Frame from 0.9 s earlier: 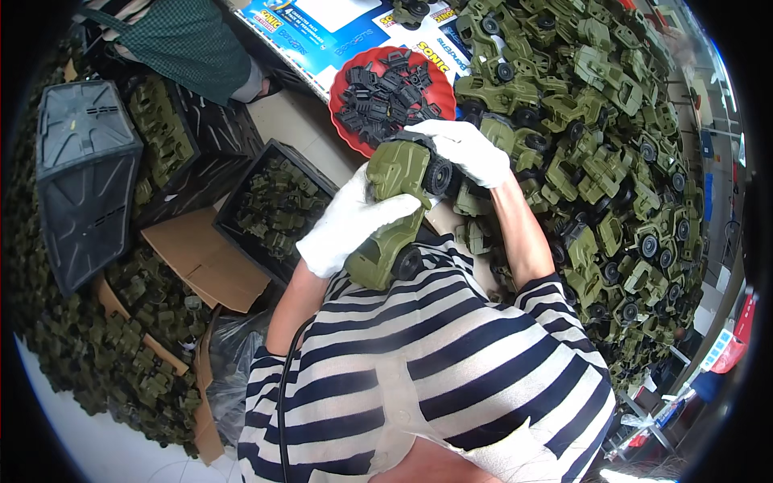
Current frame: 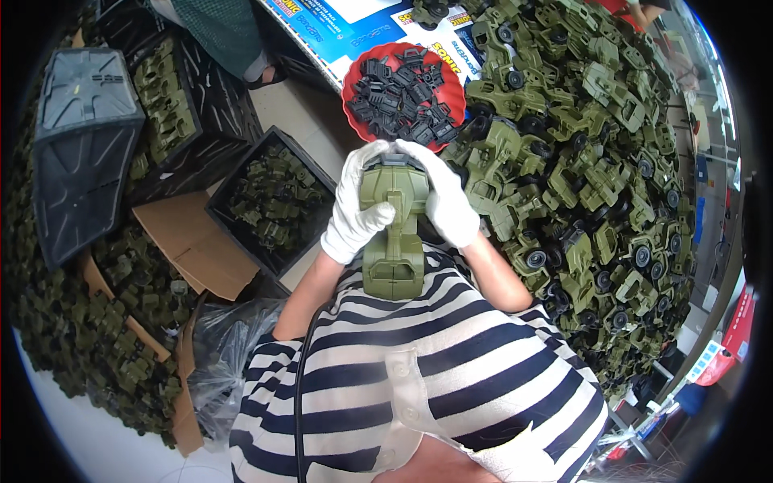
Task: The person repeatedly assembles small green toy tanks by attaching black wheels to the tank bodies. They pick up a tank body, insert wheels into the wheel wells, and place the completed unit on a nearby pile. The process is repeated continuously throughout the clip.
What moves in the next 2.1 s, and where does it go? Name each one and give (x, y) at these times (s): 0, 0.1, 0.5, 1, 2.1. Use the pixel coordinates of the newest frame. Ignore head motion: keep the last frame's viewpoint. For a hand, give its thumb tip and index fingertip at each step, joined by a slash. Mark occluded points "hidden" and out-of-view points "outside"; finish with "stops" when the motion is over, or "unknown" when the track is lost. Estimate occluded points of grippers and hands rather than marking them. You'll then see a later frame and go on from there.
green toy military vehicle with black wheels: (394, 225) (397, 228) (372, 225) hidden hidden
left hand: (402, 213)/(381, 148) (409, 208)/(384, 152) (345, 180)/(336, 162) (257, 168)/(245, 164) (335, 112)/(334, 103)
right hand: (411, 182)/(401, 153) (401, 190)/(399, 156) (365, 179)/(368, 150) (475, 71)/(497, 70) (476, 70)/(493, 55)

